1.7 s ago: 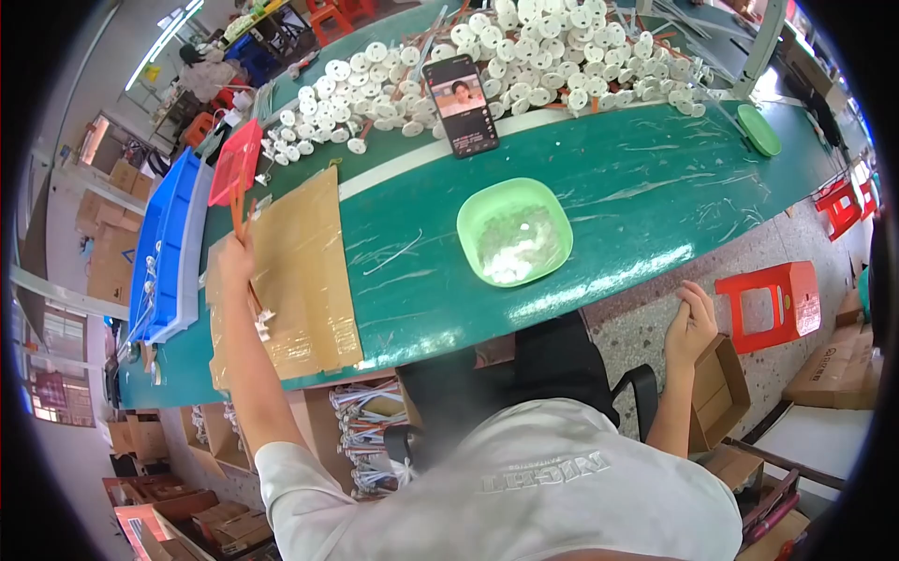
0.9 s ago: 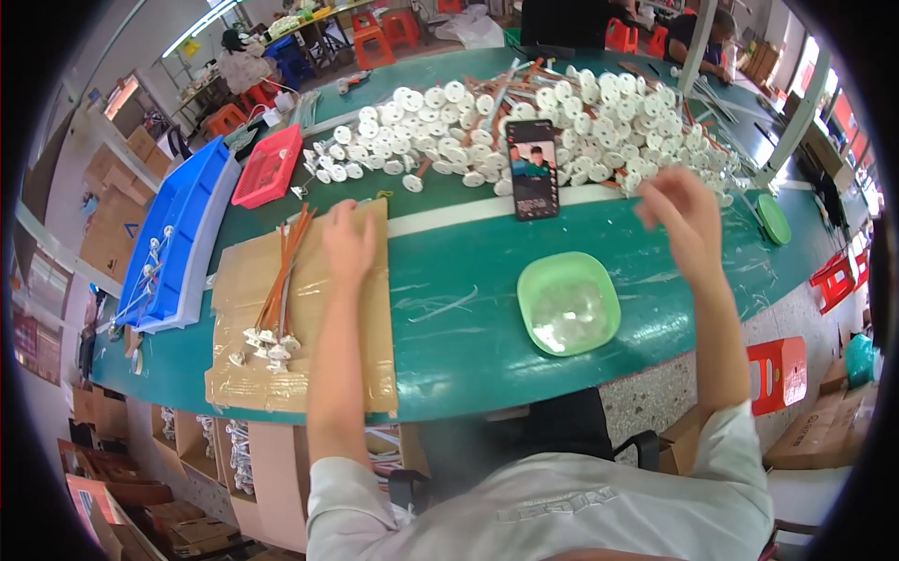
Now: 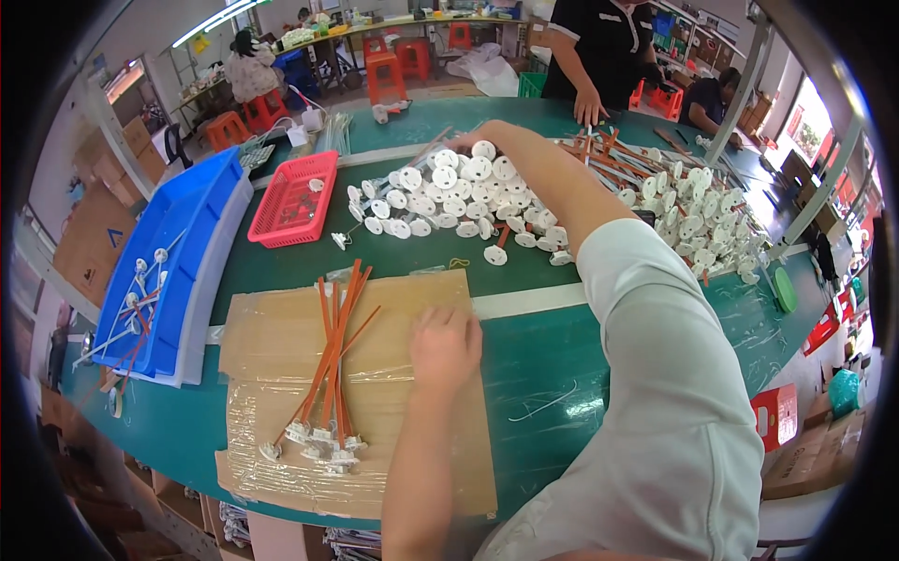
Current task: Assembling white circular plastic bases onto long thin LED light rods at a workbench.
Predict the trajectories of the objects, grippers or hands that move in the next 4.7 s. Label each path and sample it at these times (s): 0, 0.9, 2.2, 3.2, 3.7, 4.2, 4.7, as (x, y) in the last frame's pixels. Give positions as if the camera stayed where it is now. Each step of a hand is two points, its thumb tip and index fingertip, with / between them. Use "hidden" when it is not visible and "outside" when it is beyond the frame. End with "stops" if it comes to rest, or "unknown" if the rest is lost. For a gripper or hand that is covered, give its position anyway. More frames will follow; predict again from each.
bundle of LED rods with white bases: (449, 175) (456, 171) (465, 153) (484, 122) (483, 119) (498, 102) (523, 72)
left hand: (472, 319)/(465, 324) (473, 316)/(466, 322) (443, 133)/(420, 132) (451, 73)/(431, 80) (447, 32)/(472, 40) outside (417, 181)/(392, 154)
right hand: (443, 151)/(451, 158) (461, 153)/(466, 154) (454, 140)/(461, 135) (456, 93)/(460, 86) (449, 87)/(450, 73) (465, 35)/(471, 30) outside

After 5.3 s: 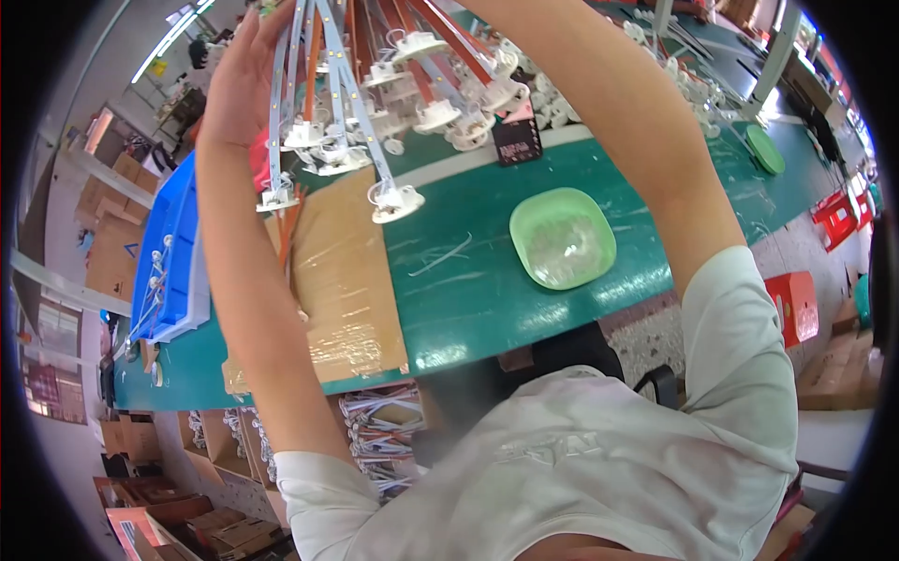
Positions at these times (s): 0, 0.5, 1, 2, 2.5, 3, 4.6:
bundle of LED rods with white bases: (393, 63) (419, 120) (665, 139) (646, 144) stops
LED rod with white round base: hidden hidden hidden hidden (685, 123) (698, 120) (484, 184)
left hand: (244, 15)/(300, 7) (390, 83)/(352, 53) (684, 97)/(664, 68) (517, 156)/(504, 136) (464, 184)/(459, 174) (482, 180)/(475, 172) (509, 272)/(521, 248)
right hand: outside (335, 58)/(336, 52) (629, 42)/(624, 38) (645, 113)/(666, 93) (666, 220)/(672, 216) (667, 167)/(679, 146) (539, 268)/(529, 255)

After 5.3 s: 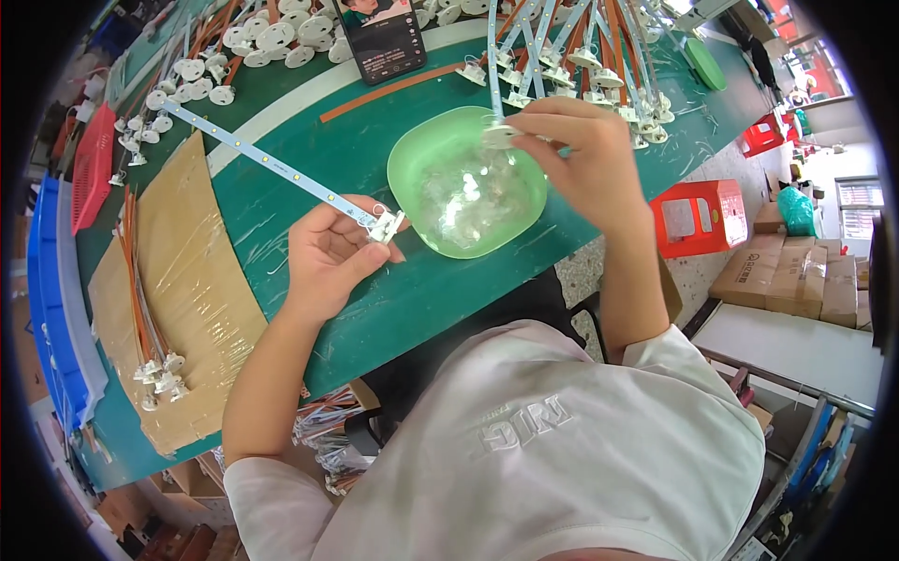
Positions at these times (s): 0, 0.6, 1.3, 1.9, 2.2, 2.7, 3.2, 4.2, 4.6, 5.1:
LED rod with white round base: (278, 168) (291, 156) (240, 200) (221, 197) (229, 185) (223, 181) (221, 174) (210, 185) (215, 184) (208, 198)
LED rod with white round base: (493, 59) (536, 62) (488, 45) stops
left hand: (381, 247)/(377, 200) (425, 281)/(419, 237) (397, 268)/(380, 226) (398, 256)/(375, 228) (396, 257)/(372, 232) (387, 248)/(366, 232) (387, 240)/(365, 220) (399, 249)/(375, 221) stops
right hand: (518, 140)/(513, 122) (556, 130)/(553, 116) (484, 206)/(473, 180) (538, 231)/(552, 172) (645, 174)/(668, 123) unknown

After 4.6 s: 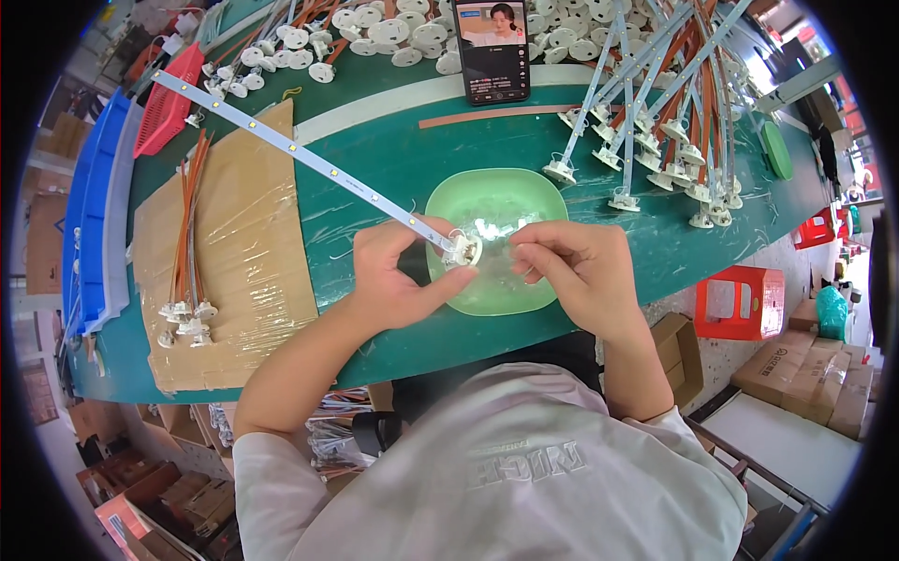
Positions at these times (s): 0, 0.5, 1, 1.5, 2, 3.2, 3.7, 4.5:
LED rod with white round base: (309, 158) (300, 170) (296, 172) (297, 168) (311, 177) (298, 192) (329, 297) (328, 250)
left hand: (462, 269)/(451, 236) (466, 267)/(452, 237) (467, 274)/(456, 241) (466, 277)/(458, 242) (488, 304)/(480, 261) (489, 313)/(486, 271) (464, 294)/(452, 224) (453, 311)/(469, 238)
right hand: (525, 248)/(515, 242) (529, 246)/(518, 224) (523, 268)/(518, 257) (516, 260)/(509, 242) (515, 244)/(507, 234) (510, 266)/(504, 256) (517, 265)/(518, 265) (488, 287)/(484, 282)

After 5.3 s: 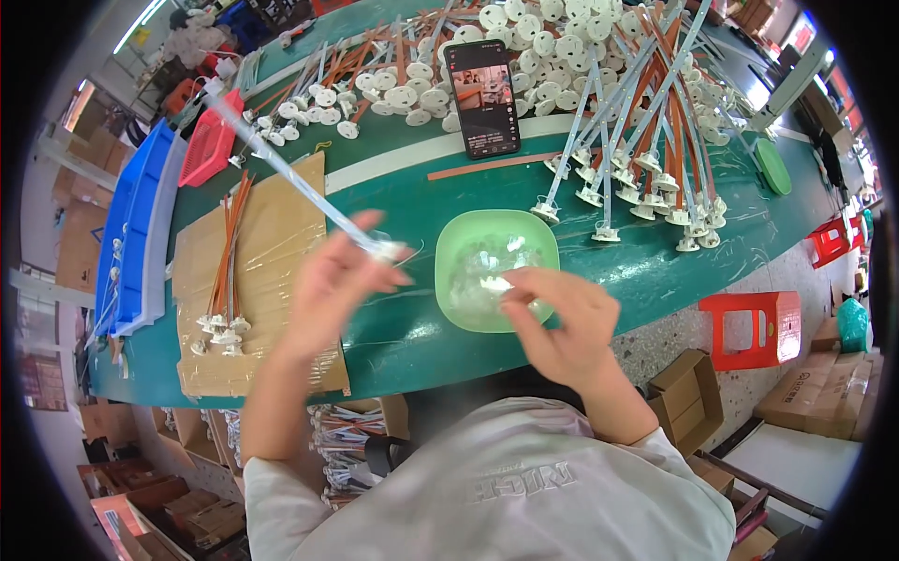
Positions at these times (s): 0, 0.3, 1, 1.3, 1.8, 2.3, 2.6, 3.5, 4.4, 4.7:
LED rod with white round base: (298, 182) (234, 254) (230, 275) (230, 275) (230, 275) (230, 275) hidden hidden hidden hidden
LED rod with white round base: (569, 137) (569, 137) (601, 147) (468, 178) (397, 204) (394, 196) (375, 199) (347, 231) (337, 249) (335, 251)
left hand: (374, 263)/(372, 217) (258, 293)/(249, 264) (477, 273)/(477, 269) (500, 369)/(522, 321) (443, 312)/(458, 264) (435, 313)/(452, 265) (446, 325)/(451, 258) (469, 342)/(481, 286) stops
right hand: (514, 298)/(510, 286) (603, 271)/(606, 264) (580, 237)/(576, 218) (511, 353)/(500, 351) (467, 308)/(464, 285) (471, 308)/(459, 289) (491, 289)/(484, 270) (510, 277)/(508, 271) (507, 285)/(500, 271) (511, 291)/(485, 279)

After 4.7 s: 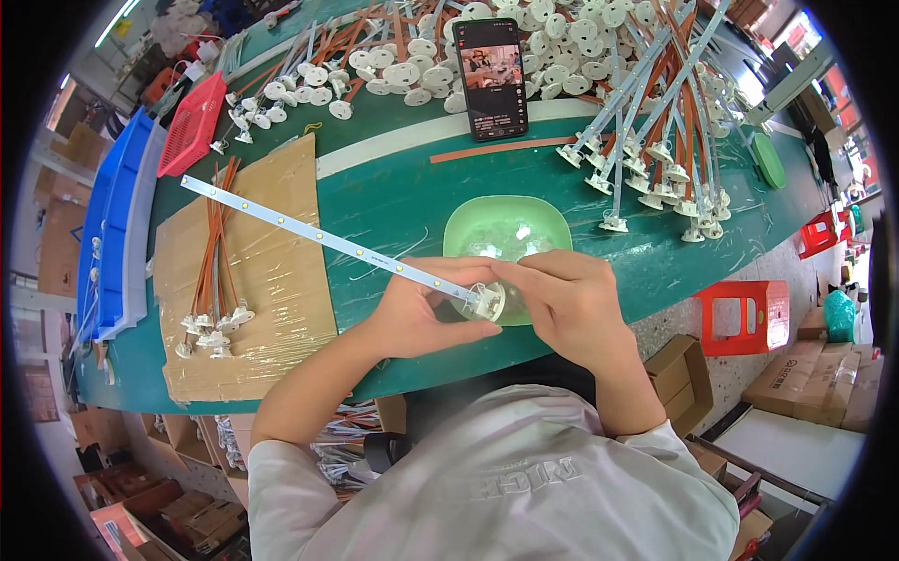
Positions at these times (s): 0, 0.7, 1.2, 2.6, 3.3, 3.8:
LED rod with white round base: (334, 241) (330, 250) (323, 264) (341, 266) (363, 265) (357, 273)
left hand: (484, 334)/(500, 275) (486, 333)/(504, 280) (487, 330)/(495, 278) (481, 342)/(493, 287) (463, 332)/(469, 260) (467, 345)/(467, 275)
right hand: (525, 281)/(500, 270) (501, 282)/(499, 269) (513, 276)/(505, 264) (518, 269)/(514, 262) (499, 307)/(503, 304) (494, 313)/(493, 308)

